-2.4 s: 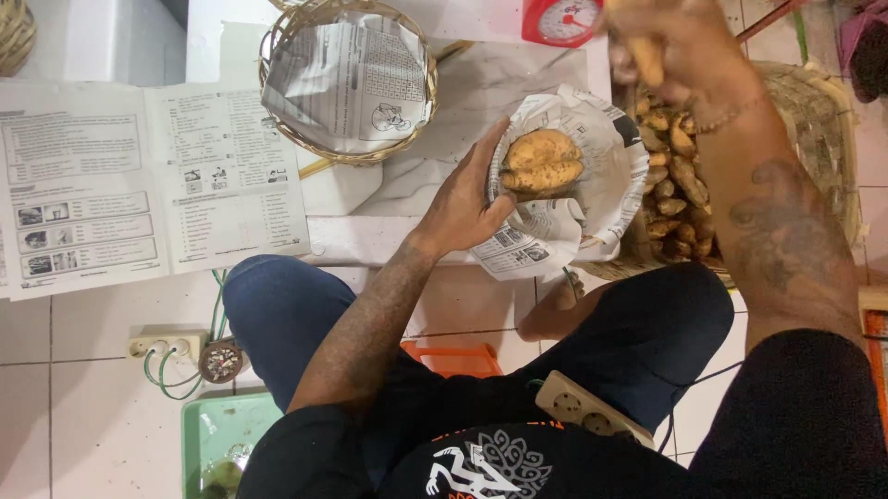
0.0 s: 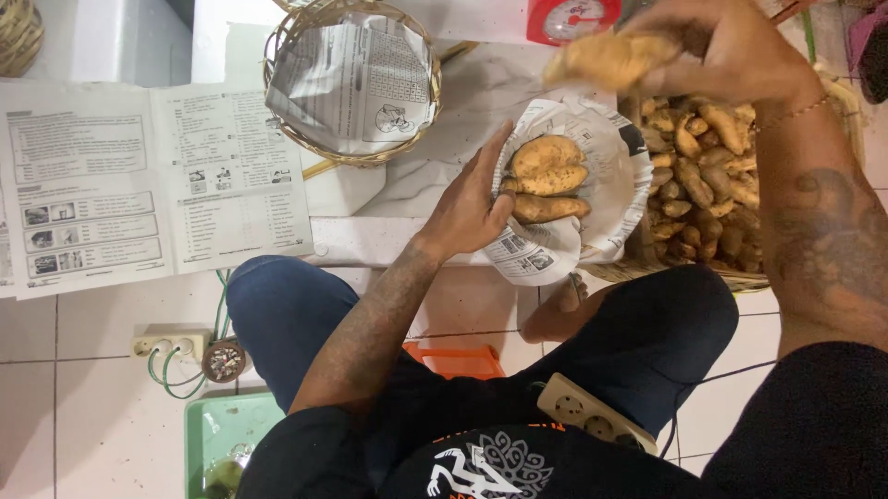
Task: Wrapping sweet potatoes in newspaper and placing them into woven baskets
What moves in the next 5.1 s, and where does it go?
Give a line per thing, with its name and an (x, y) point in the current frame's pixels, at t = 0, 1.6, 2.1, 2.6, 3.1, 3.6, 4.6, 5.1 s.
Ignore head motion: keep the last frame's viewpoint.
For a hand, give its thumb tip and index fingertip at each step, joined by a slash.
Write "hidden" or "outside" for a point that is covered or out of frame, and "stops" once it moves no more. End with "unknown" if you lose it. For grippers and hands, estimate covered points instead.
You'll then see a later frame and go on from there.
printed newspaper sheet: (536, 249) (538, 252) (531, 254) (520, 263) (519, 265) (522, 262) (517, 269) (521, 261)
dirt-speckled sweet potato: (610, 60) (581, 195) stops
long curved sweet potato: hidden hidden hidden hidden (528, 203) (517, 189) (531, 207) (531, 207)
left hand: (505, 195)/(507, 125) (514, 195)/(517, 127) (518, 194)/(514, 131) (516, 193)/(511, 136) (513, 182)/(511, 128) (513, 184)/(501, 126) (541, 274)/(524, 137) (539, 272)/(525, 136)
right hand: (646, 58)/(642, 14) (589, 30)/(593, 18) unknown

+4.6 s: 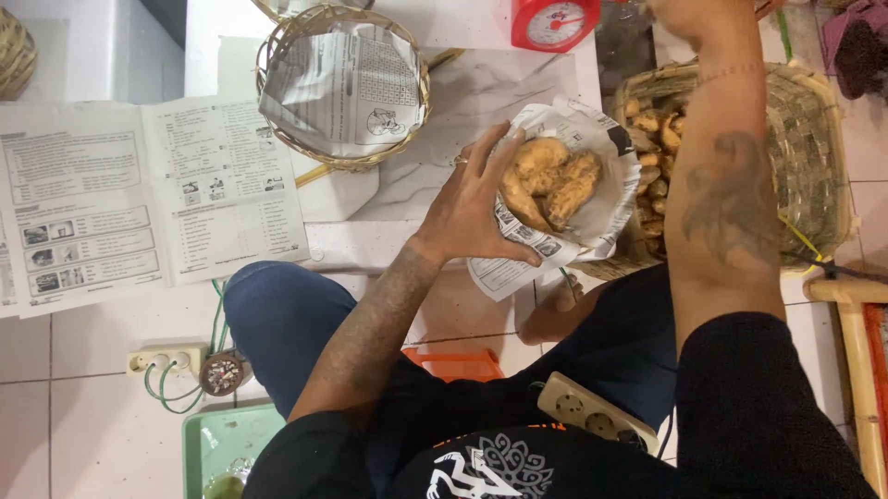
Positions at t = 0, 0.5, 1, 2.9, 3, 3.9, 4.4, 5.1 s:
printed newspaper sheet: (519, 263) (523, 256) (532, 248) (536, 259) stops
tapered orange sweet potato: hidden hidden hidden hidden hidden (622, 205) (626, 204) (639, 182)
left hand: (543, 268)/(521, 133) (541, 266)/(522, 132) (546, 263)/(523, 131) (550, 255)/(540, 166) (551, 253)/(539, 179) (549, 250)/(536, 172) (548, 248)/(536, 172) (550, 249)/(534, 160)

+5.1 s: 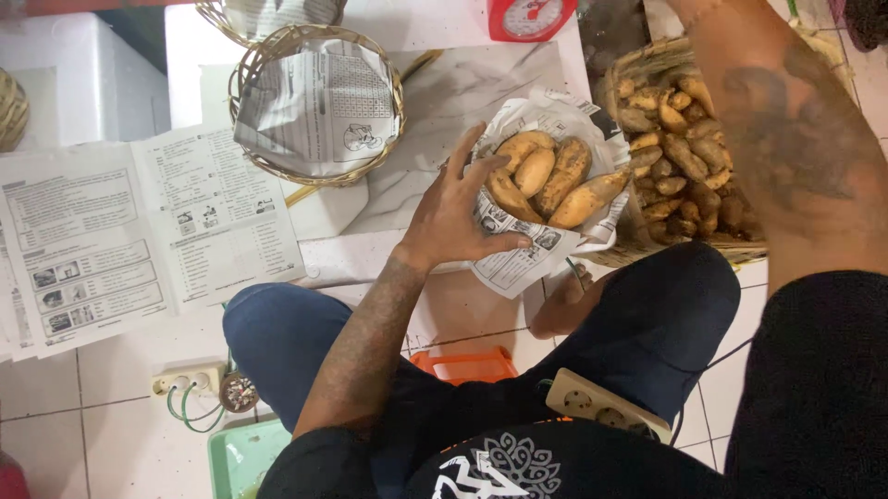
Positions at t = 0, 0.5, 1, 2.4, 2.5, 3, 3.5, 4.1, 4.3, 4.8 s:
newspaper-lined woven basket: (552, 175) (517, 170) (524, 175) (546, 166) (557, 165) (570, 174) (579, 167) (591, 168) (603, 166) (603, 166)
printed newspaper sheet: (522, 255) (518, 254) (518, 257) (532, 220) (529, 223) (562, 222) (600, 218) (571, 228) (575, 227) (588, 222)
left hand: (531, 246)/(507, 157) (528, 250)/(506, 161) (529, 249)/(504, 156) (546, 235)/(486, 193) (547, 241)/(497, 199) (511, 209)/(529, 198) (511, 208)/(478, 148) (532, 237)/(521, 222) (519, 238)/(487, 187) (496, 233)/(524, 167)

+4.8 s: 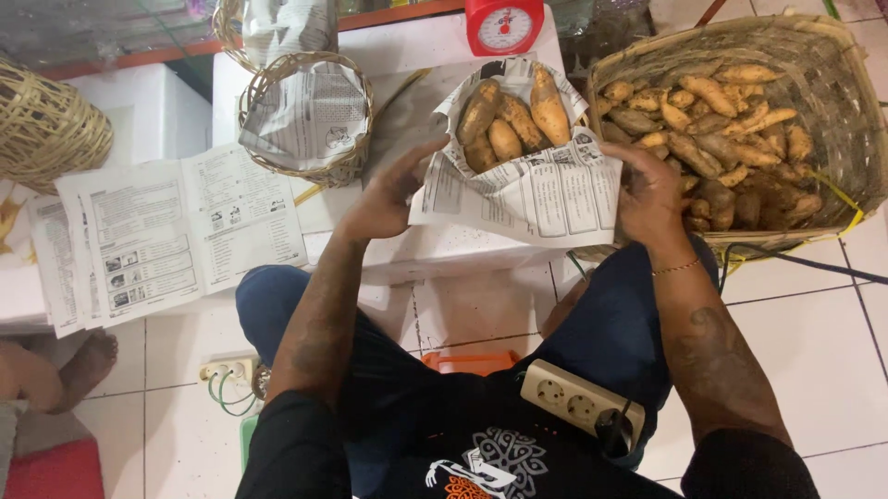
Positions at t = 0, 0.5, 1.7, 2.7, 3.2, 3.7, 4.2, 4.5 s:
printed newspaper sheet: (524, 198) (541, 134) (517, 179) (526, 174) (522, 178) (516, 177) (535, 110) (555, 117)
left hand: (435, 206)/(452, 146) (434, 169)/(438, 162) (463, 203)/(469, 183) (461, 206)/(466, 189) (464, 204)/(471, 184) (461, 205)/(467, 185) (450, 139)/(440, 134) (466, 153)/(457, 129)
right hand: (597, 175)/(603, 143) (635, 141)/(622, 126) (524, 123)/(521, 97) (529, 118)/(529, 97) (525, 136)/(530, 101) (530, 113)/(545, 101) (636, 148)/(608, 94) (611, 109)/(605, 103)

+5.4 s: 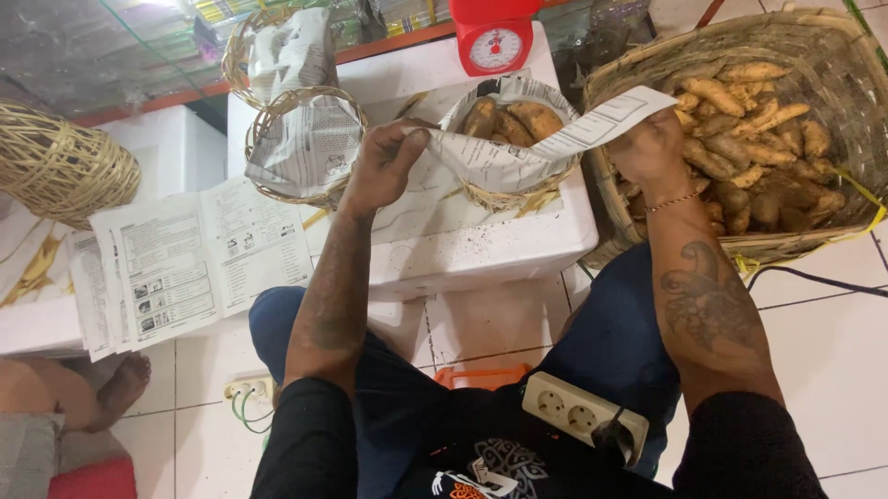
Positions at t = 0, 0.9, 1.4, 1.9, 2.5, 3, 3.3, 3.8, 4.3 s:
printed newspaper sheet: (534, 152) (514, 132) (485, 137) (464, 149) (497, 161) (505, 165) (507, 166) (518, 167) (518, 163)
left hand: (426, 135)/(436, 144) (407, 107)/(412, 131) (408, 105)/(418, 116) (449, 186)/(420, 151) (474, 167)/(443, 114) (493, 165)/(470, 111) (496, 173)/(472, 116) (490, 163)/(474, 121) (478, 164)/(472, 163)
right hand: (611, 118)/(611, 105) (591, 122)/(584, 122) (541, 119)/(563, 57) (484, 143)/(497, 129) (461, 153)/(471, 146) (450, 132)/(458, 126) (447, 140)/(455, 134) (442, 140)/(460, 129) (434, 136)/(461, 117)

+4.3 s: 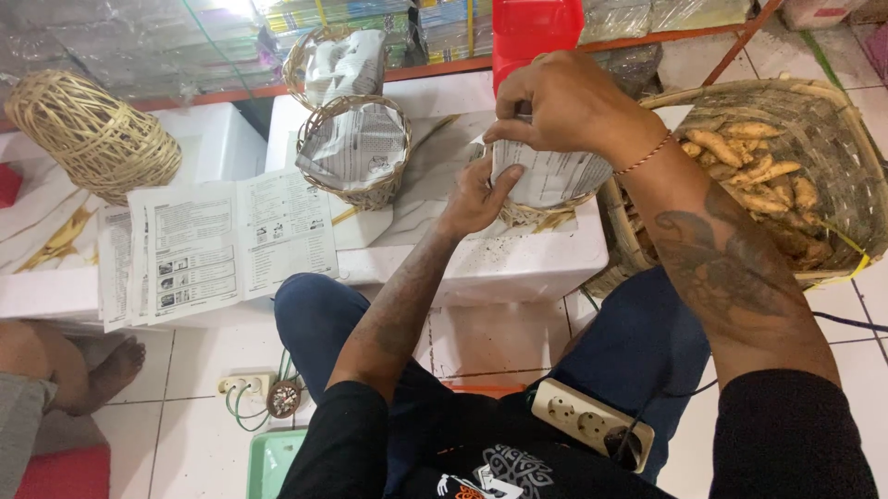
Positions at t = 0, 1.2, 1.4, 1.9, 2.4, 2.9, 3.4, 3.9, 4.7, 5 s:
printed newspaper sheet: (555, 171) (558, 161) (557, 159) (562, 146) (568, 147) (593, 153) (562, 174) (560, 180) (562, 171) (513, 139)
left hand: (518, 170)/(510, 170) (512, 150)/(514, 164) (518, 138)/(527, 138) (515, 108)/(513, 104) (546, 106)/(539, 76) (612, 110)/(621, 92) (638, 140)/(671, 105) (650, 154)/(685, 86) (599, 117)/(633, 119) (634, 157)/(600, 157)
right hand: (487, 138)/(513, 124) (548, 142)/(550, 96) (552, 129)/(556, 110) (574, 125)/(588, 79) (589, 162)/(589, 152) (610, 157)/(648, 158) (584, 183)/(592, 163) (585, 181)/(579, 181) (587, 183)/(616, 202) (583, 182)/(581, 182)

